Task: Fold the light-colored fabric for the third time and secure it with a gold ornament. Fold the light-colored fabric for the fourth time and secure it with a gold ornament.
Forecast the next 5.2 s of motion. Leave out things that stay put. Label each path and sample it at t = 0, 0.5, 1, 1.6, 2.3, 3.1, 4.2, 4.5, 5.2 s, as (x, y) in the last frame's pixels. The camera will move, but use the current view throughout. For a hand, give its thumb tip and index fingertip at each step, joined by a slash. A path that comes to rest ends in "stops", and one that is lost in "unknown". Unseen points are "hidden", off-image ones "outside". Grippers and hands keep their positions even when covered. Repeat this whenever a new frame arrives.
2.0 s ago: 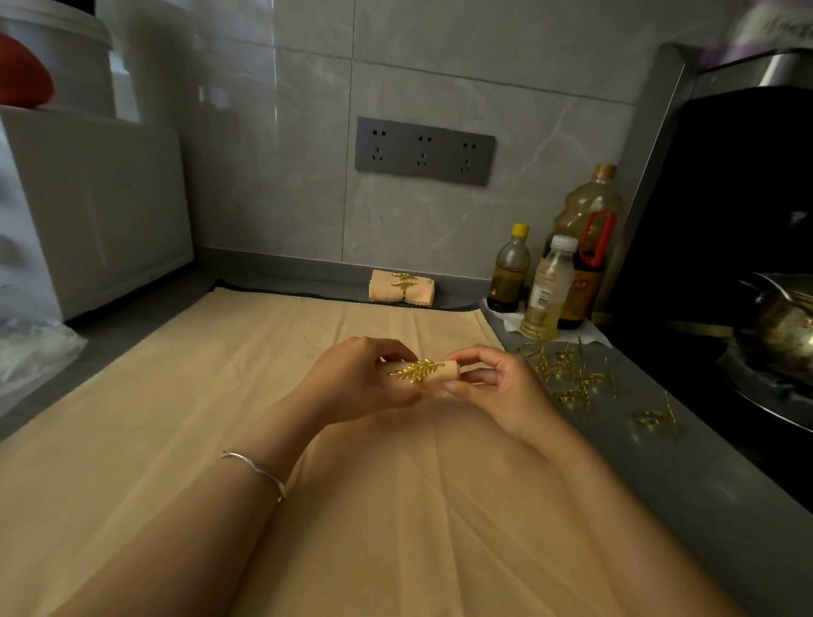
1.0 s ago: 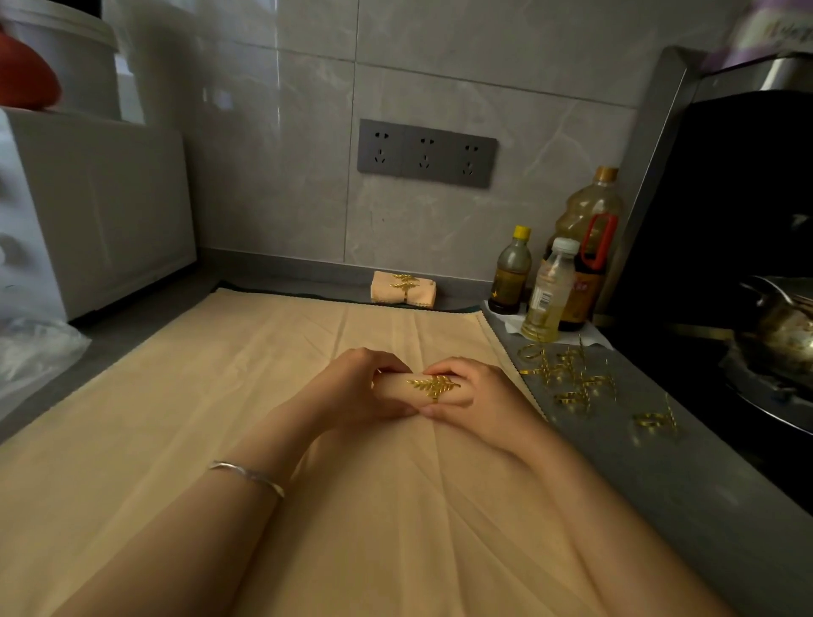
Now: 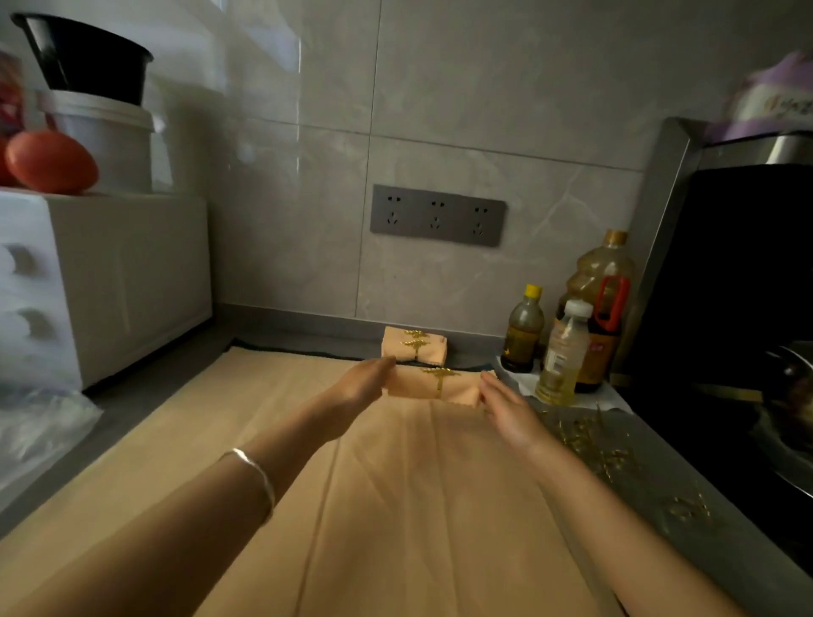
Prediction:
peach cloth napkin: (434, 385) (416, 314) (414, 321) stops
gold leaf napkin ring: (440, 378) (418, 309) (418, 318) stops
peach cloth napkin: (349, 477) (349, 477) (349, 477) (349, 477) (302, 550) outside (355, 476) (354, 477) (350, 471)
left hand: (395, 357)/(394, 363) (384, 288)/(387, 299) (390, 319)/(394, 326) (393, 529)/(387, 466) outside outside/(200, 606) (289, 399)/(285, 389) (290, 399)/(286, 387) (336, 479)/(332, 439)
right hand: (475, 379)/(475, 369) (446, 308)/(445, 307) (448, 326)/(454, 320) (424, 520)/(423, 471) outside outside (453, 414)/(455, 418) (453, 416)/(453, 413) (343, 471)/(341, 441)

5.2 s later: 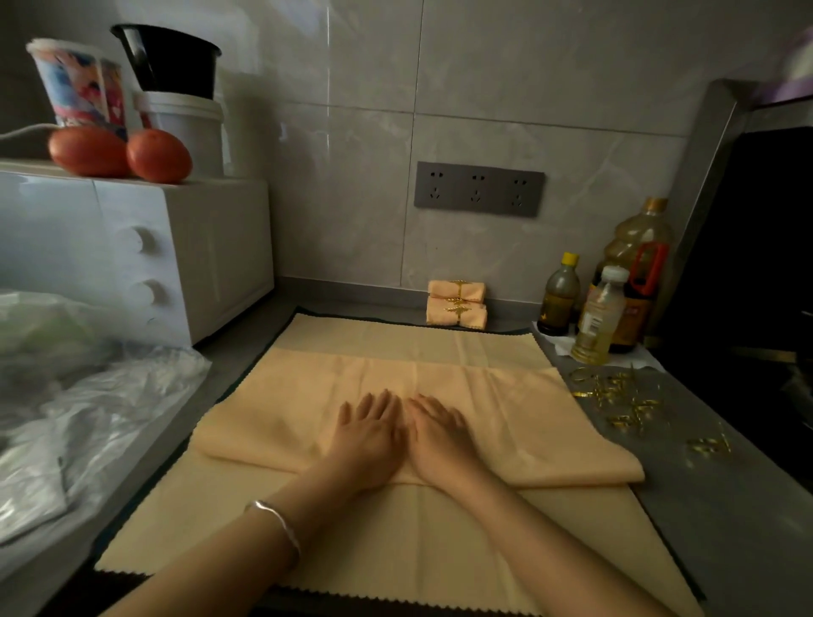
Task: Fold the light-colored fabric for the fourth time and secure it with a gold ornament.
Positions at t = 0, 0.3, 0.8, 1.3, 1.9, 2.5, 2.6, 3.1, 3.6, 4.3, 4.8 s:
peach cloth napkin: (413, 413) (411, 413) (415, 413) (412, 414) (416, 415) (438, 448) (435, 441) (422, 424) (411, 423) (418, 425) (409, 425)
left hand: (404, 418)/(396, 388) (398, 420)/(396, 391) (346, 423)/(332, 388) (321, 425)/(301, 388) (365, 456)/(390, 419) (370, 433)/(353, 425) (367, 421)/(356, 409) (366, 391)/(358, 387) (440, 416)/(432, 395) (428, 416)/(428, 388) (430, 417)/(428, 389)
right hand: (409, 413)/(403, 390) (416, 421)/(416, 395) (510, 431)/(512, 402) (536, 431)/(537, 406) (514, 460)/(482, 428) (526, 461)/(536, 464) (516, 443)/(517, 443) (505, 405)/(512, 414) (504, 409)/(509, 411) (485, 420)/(485, 391) (553, 425)/(564, 401)

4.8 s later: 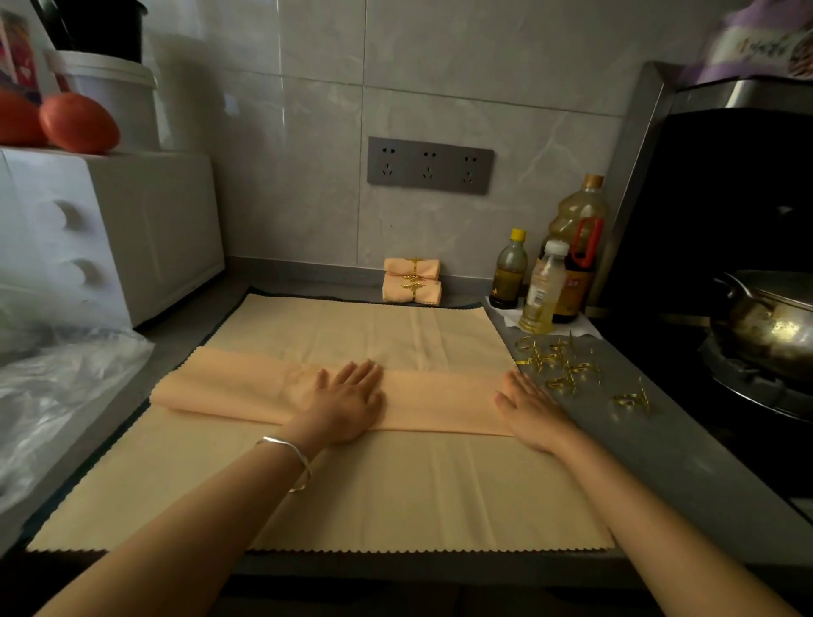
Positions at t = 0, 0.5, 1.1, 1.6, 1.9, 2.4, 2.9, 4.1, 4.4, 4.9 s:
peach cloth napkin: (362, 397) (366, 394) (370, 398) (372, 396) (368, 397) (357, 394) (385, 429) (414, 404) (424, 338) (435, 379)
left hand: (381, 388)/(380, 361) (378, 386)/(380, 360) (294, 379)/(290, 353) (284, 362)/(272, 341) (345, 369)/(343, 361) (334, 368)/(332, 368) (352, 415)/(349, 405) (405, 371)/(414, 395) (368, 335)/(378, 376) (396, 377)/(391, 383)
right hand: (496, 389)/(508, 368) (391, 383)/(391, 359) (392, 386)/(393, 361) (393, 386)/(391, 361) (391, 386)/(388, 366) (338, 420)/(333, 410) (438, 414)/(423, 408) (444, 388)/(429, 382) (462, 309)/(455, 310) (468, 360)/(466, 358)

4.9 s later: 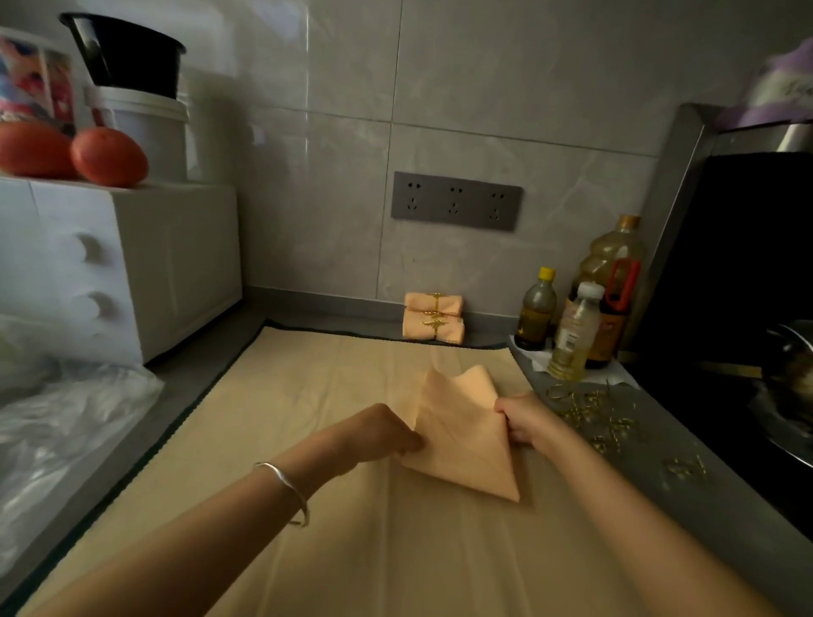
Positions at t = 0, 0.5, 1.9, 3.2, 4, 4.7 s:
peach cloth napkin: (461, 433) (465, 449) (469, 442) (469, 439) (465, 441) (469, 485)
left hand: (421, 432)/(414, 436) (421, 465)/(417, 477) (445, 494)/(460, 446) (433, 445)/(420, 461) (438, 445)/(456, 406) (455, 520)/(473, 472)
right hand: (496, 410)/(494, 407) (483, 404)/(494, 418) (495, 517)/(483, 454) (504, 444)/(511, 449) (488, 439)/(478, 409) (487, 469)/(475, 431)

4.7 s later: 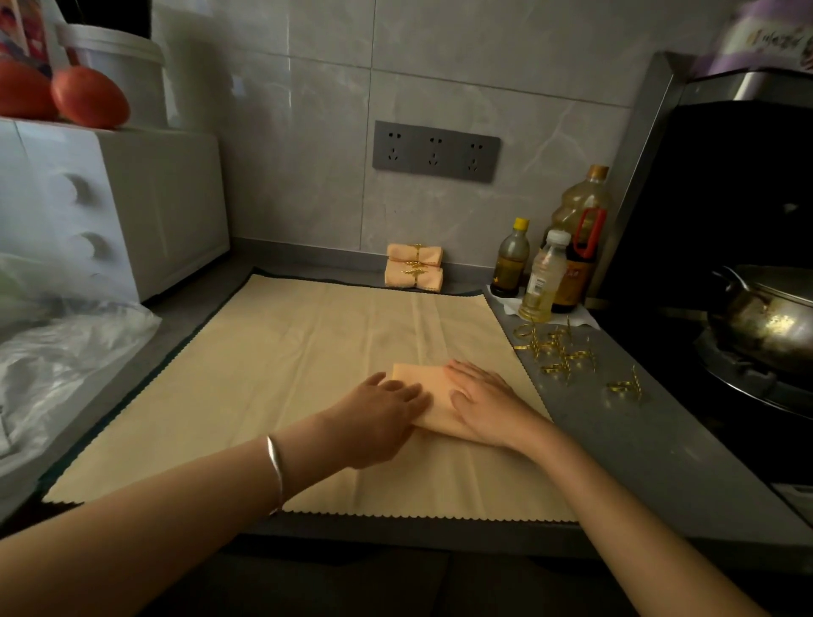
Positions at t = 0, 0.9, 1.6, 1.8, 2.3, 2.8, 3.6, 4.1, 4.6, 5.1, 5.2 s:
peach cloth napkin: (434, 398) (446, 418) (443, 409) (444, 397) (443, 391) (439, 391) (444, 389) (445, 426) (437, 423) (439, 412) (442, 411)
left hand: (420, 421)/(438, 386) (440, 415)/(451, 382) (413, 425)/(433, 400) (409, 406)/(399, 400) (415, 375)/(393, 382) (413, 375)/(417, 366) (430, 391)/(446, 373) (417, 438)/(443, 411) (406, 435)/(407, 422) (408, 395)/(398, 388) (410, 395)/(404, 383)
right hand: (451, 385)/(443, 358) (455, 412)/(460, 375) (485, 445)/(472, 418) (480, 415)/(480, 406) (476, 397)/(490, 393) (477, 393)/(463, 360) (459, 409)/(453, 377) (480, 458)/(466, 432) (483, 443)/(475, 430) (480, 405)/(481, 401) (479, 403)/(478, 400)

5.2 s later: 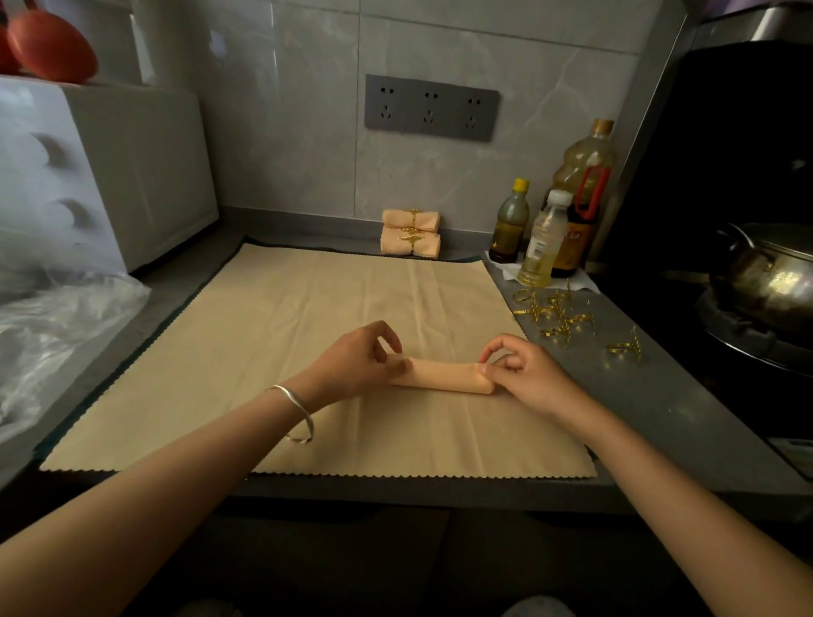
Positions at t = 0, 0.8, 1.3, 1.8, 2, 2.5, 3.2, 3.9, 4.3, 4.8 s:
peach cloth napkin: (441, 375) (444, 367) (464, 342) (482, 331) (463, 303) (423, 300) (428, 303) stops
gold leaf napkin ring: (556, 332) (556, 332) (557, 330) (558, 328) (519, 322) (454, 281) stops
left hand: (409, 360)/(402, 348) (454, 374)/(460, 350) (484, 348)/(483, 323) (501, 335)/(496, 314) (479, 311)/(474, 293) (440, 308)/(437, 291) (443, 316)/(436, 279) (447, 314)/(440, 282) stops
right hand: (478, 366)/(477, 363) (473, 380)/(472, 356) (528, 325)/(536, 320) (540, 332)/(563, 317) (506, 332)/(519, 301) (454, 299)/(463, 274) (451, 303)/(453, 284) (458, 298)/(454, 285) (455, 301)/(459, 288) (458, 293)/(450, 280)

